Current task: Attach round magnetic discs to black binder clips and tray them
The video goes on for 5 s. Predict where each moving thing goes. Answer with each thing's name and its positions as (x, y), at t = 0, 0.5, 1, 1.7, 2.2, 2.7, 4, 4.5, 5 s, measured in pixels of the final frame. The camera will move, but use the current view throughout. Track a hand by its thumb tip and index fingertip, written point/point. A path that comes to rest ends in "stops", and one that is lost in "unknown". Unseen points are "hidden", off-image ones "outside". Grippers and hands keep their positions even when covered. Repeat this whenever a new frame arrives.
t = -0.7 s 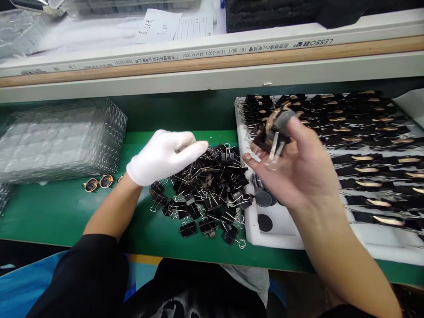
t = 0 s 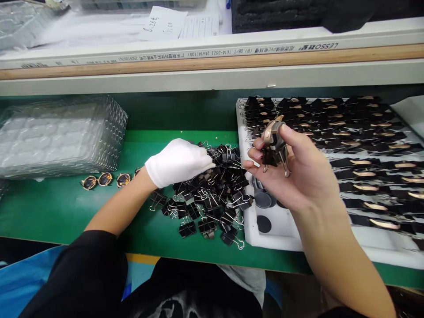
rose-gold watch case with dark disc: (274, 135) (250, 162) (259, 155) (241, 168) (265, 174) hidden (284, 209) outside (422, 241)
black binder clip: (273, 155) (256, 179) (265, 173) (276, 173) (283, 172) hidden hidden hidden hidden
black binder clip: hidden (225, 144) (224, 142) (224, 161) (240, 176) (249, 188) (261, 205) (410, 246) (393, 239)
left hand: (214, 165)/(197, 167) (208, 147)/(205, 140) (206, 144)/(205, 144) (227, 174)/(199, 173) (227, 178)/(203, 182) (228, 195)/(207, 197) (226, 208)/(240, 184) unknown
right hand: (273, 121)/(267, 134) (244, 157)/(237, 161) (254, 145)/(243, 145) (236, 162)/(234, 163) (252, 187)/(257, 179) unknown

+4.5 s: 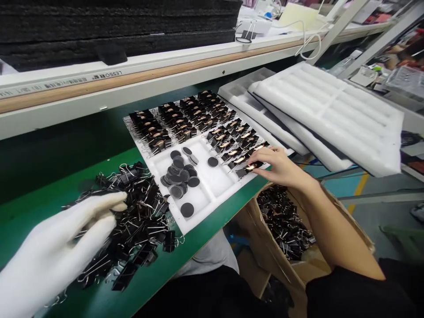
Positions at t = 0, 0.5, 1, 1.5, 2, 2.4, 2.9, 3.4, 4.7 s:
handful of dark round discs: (178, 170) (178, 170) (178, 170) (178, 170) (183, 176) (176, 176) (177, 177) (178, 158) outside
right hand: (251, 166)/(247, 165) (251, 165)/(245, 164) (212, 162)/(207, 164) (178, 190)/(168, 161) (178, 182)/(176, 172) (172, 183)/(170, 178) (171, 182)/(171, 184) (168, 158)/(177, 156) (31, 275)/(30, 269)

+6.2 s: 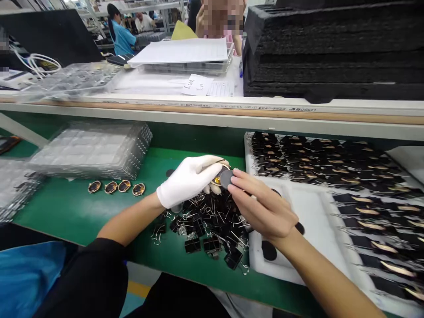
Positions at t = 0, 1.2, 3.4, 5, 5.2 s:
rose-gold watch case with dark disc: (222, 177) (242, 180) (286, 165) (255, 186) (256, 192)
black binder clip: hidden (223, 179) (287, 176) (275, 193) (275, 197)
black binder clip: hidden hidden hidden (233, 180) (239, 195)
left hand: (226, 166)/(228, 167) (223, 185)/(207, 187) (215, 181)/(192, 185) (224, 187)/(204, 190) (227, 198)/(206, 197)
right hand: (234, 193)/(224, 189) (245, 179)/(240, 180) (285, 156)/(272, 168) (245, 193)/(246, 194) (249, 203)/(254, 203)

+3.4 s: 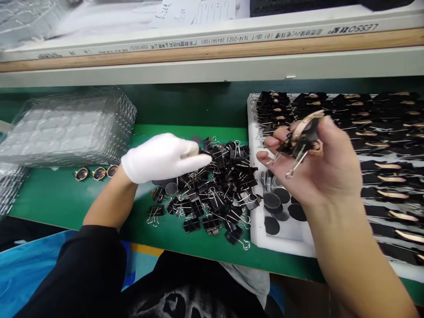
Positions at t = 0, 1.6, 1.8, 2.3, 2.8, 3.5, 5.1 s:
rose-gold watch case with dark disc: (307, 131) (261, 163) (262, 170) (261, 185) (339, 204) (334, 157) (390, 161)
rose-gold watch case with dark disc: (113, 170) (113, 170) (113, 170) (113, 170) (113, 170) (113, 170) (151, 168)
black binder clip: (301, 146) (285, 169) (284, 172) (270, 187) (343, 207) hidden (417, 162)
black binder clip: hidden (231, 157) (240, 176) (245, 182) (376, 203) (317, 160) (368, 159)
left hand: (209, 160)/(182, 166) (220, 166)/(196, 172) (225, 180)/(198, 180) (221, 179)/(201, 184) (227, 176)/(223, 205) (218, 174)/(209, 197) (161, 175)/(143, 166)
right hand: (311, 116)/(286, 136) (248, 173)/(248, 173) (252, 185)/(258, 183) (267, 188)/(241, 169) (337, 199)/(318, 189) (342, 158)/(331, 157) (272, 196)/(265, 178)

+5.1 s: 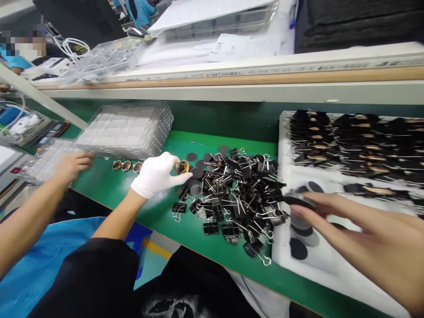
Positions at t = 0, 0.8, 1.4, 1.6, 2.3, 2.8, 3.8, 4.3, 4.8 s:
rose-gold watch case with dark disc: (182, 167) (287, 169) (312, 163) (293, 181) (286, 182) (282, 189) (350, 147) (341, 146) (305, 160)
black binder clip: hidden hidden (263, 162) (264, 162) (277, 163) (269, 178) (340, 166) (340, 166) (318, 179)
left hand: (190, 174)/(176, 164) (252, 167)/(238, 152) (254, 163)/(238, 170) (251, 159)/(236, 168) (264, 173)/(231, 169) (262, 194)/(231, 181) (261, 161)/(240, 167) (270, 161)/(259, 153) (268, 132)/(251, 146)
right hand: (302, 211)/(296, 191) (282, 166)/(283, 157) (310, 161)/(309, 152) (290, 177)/(285, 173) (281, 182)/(282, 177) (280, 192)/(278, 186) (349, 137)/(332, 140) (341, 134)/(332, 142) (307, 152)/(294, 155)

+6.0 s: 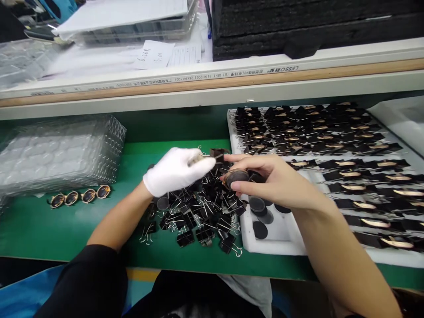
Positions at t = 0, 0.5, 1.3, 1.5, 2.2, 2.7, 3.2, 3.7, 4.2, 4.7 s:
rose-gold watch case with dark disc: (237, 178) (194, 163) (167, 151) (167, 151) (163, 154) (161, 156) (157, 157) (152, 158) (199, 191) (297, 171)
black binder clip: hidden hidden (171, 147) (171, 147) (168, 150) (166, 152) (175, 159) (190, 171) (215, 191) (315, 174)
black binder clip: (217, 157) (154, 156) hidden hidden (156, 159) (157, 160) (156, 160) (165, 171) (183, 193) (278, 172)
left hand: (212, 159)/(193, 170) (152, 150)/(144, 170) (146, 138)/(141, 141) (147, 144)/(143, 138) (144, 147)/(142, 139) (143, 148)/(141, 139) (143, 145)/(143, 139) (143, 154)/(151, 155) (185, 205)/(183, 194) (286, 183)/(279, 166)
right hand: (229, 185)/(229, 184) (185, 165)/(191, 164) (174, 158)/(165, 151) (171, 160)/(165, 150) (167, 162)/(158, 153) (164, 163)/(159, 155) unknown

